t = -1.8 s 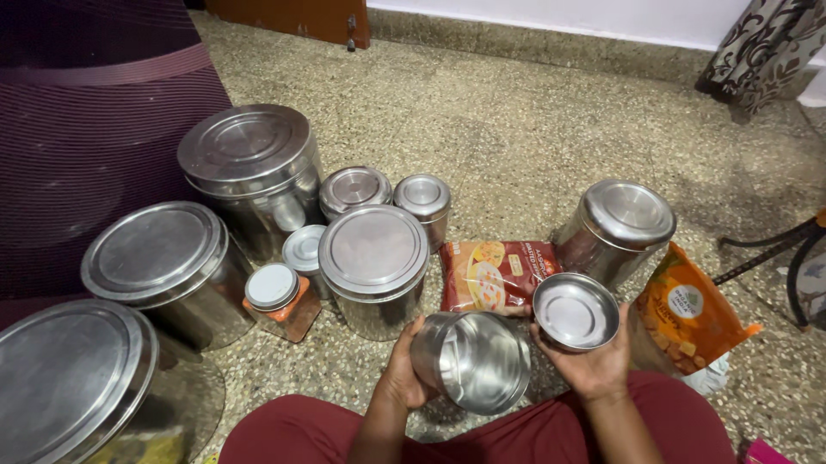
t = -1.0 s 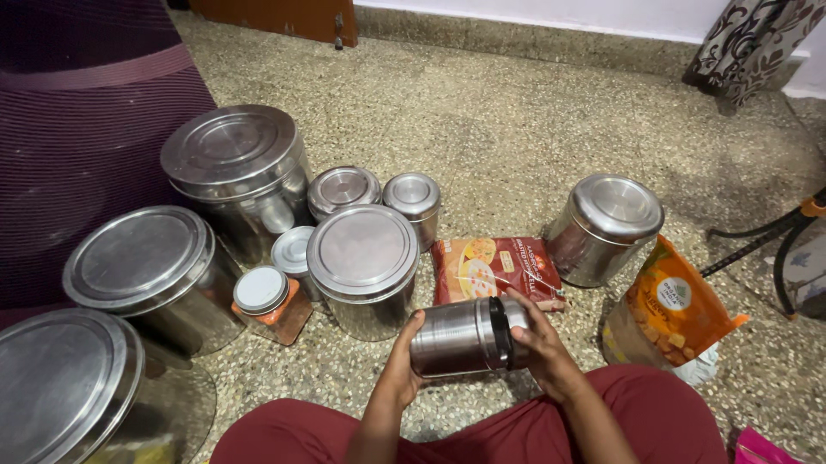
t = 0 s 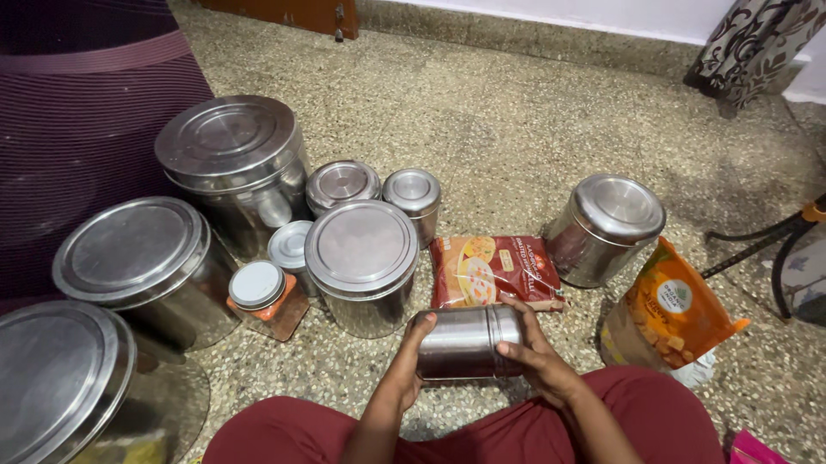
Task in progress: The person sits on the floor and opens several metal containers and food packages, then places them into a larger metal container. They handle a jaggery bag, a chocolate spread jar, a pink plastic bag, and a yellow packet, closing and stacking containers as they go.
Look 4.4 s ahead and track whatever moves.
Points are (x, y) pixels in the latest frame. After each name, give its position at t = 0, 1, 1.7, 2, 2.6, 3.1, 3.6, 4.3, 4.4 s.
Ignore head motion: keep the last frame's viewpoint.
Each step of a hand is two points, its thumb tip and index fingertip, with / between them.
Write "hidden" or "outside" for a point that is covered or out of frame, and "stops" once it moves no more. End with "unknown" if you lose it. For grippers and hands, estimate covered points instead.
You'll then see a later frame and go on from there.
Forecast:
small steel canister: (461, 343) (451, 337) (472, 358) (477, 355) (489, 363) (487, 354) (490, 349) (481, 352) (481, 349)
small steel canister lid: (508, 339) (488, 340) (477, 343) (499, 302) (520, 323) (512, 341) (519, 338) (537, 345) (533, 344)
left hand: (426, 319)/(433, 315) (443, 347)/(429, 309) (494, 400)/(464, 317) (490, 390)/(462, 322) (488, 403)/(464, 325) (491, 394)/(468, 324) (496, 391)/(461, 318) (470, 379)/(445, 316) (471, 378)/(446, 314)
right hand: (501, 347)/(504, 298) (469, 371)/(480, 313) (464, 385)/(465, 312) (488, 323)/(493, 275) (540, 304)/(532, 310) (532, 335)/(541, 326) (537, 342)/(549, 319) (542, 355)/(557, 335) (542, 351)/(557, 333)

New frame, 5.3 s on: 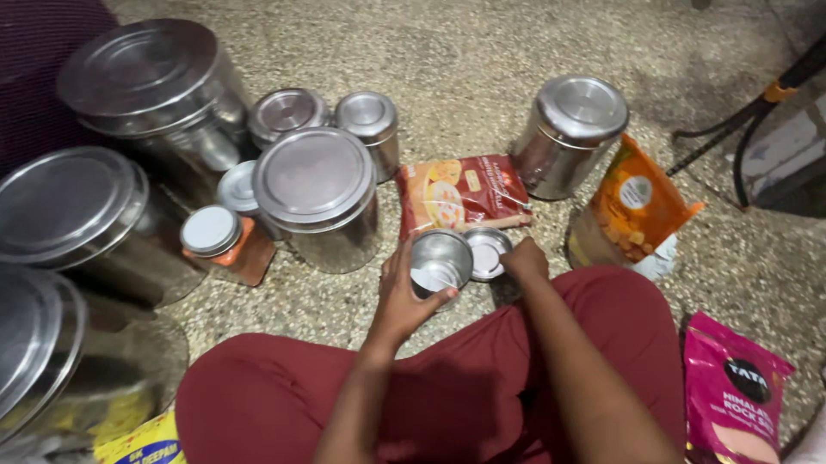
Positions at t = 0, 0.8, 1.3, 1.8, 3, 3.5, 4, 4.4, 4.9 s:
small steel canister: (439, 264) (428, 289) (413, 289) (413, 289) (426, 285) stops
small steel canister lid: (487, 254) (480, 231) (430, 270) (447, 236) (436, 260) stops
left hand: (457, 295)/(411, 232) (424, 264)/(415, 248) (386, 251)/(396, 246) (360, 242)/(376, 232) (407, 253)/(404, 248) (421, 256)/(395, 248) (418, 257)/(392, 249) (418, 259)/(394, 251) (413, 269)/(390, 251)
right hand: (505, 258)/(520, 250) (515, 227)/(515, 212) (444, 233)/(417, 240) (425, 273)/(446, 200) (424, 298)/(422, 227) (427, 298)/(427, 229) (425, 299)/(425, 228) stops

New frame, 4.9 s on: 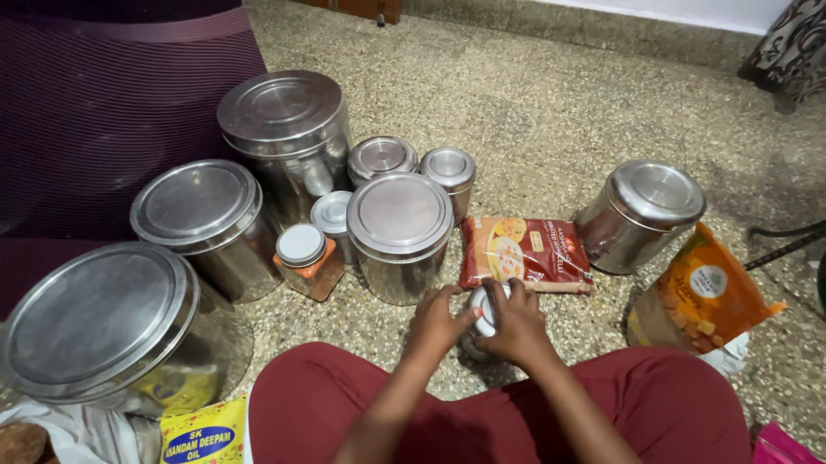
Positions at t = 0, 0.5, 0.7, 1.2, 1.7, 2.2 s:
small steel canister: (481, 333) (479, 335) (476, 333) (499, 211) (398, 186) (403, 190)
small steel canister lid: (492, 309) (492, 314) (488, 316) (538, 206) (401, 146) (403, 150)
left hand: (478, 311)/(458, 290) (456, 284)/(461, 268) (451, 278)/(456, 262) (442, 277)/(445, 261) (446, 281)/(452, 269) (454, 288)/(464, 272)
right hand: (480, 344)/(489, 280) (477, 351)/(487, 281) (475, 352)/(483, 283) (494, 234)/(559, 175) (372, 180)/(396, 117) (527, 225)/(544, 219)

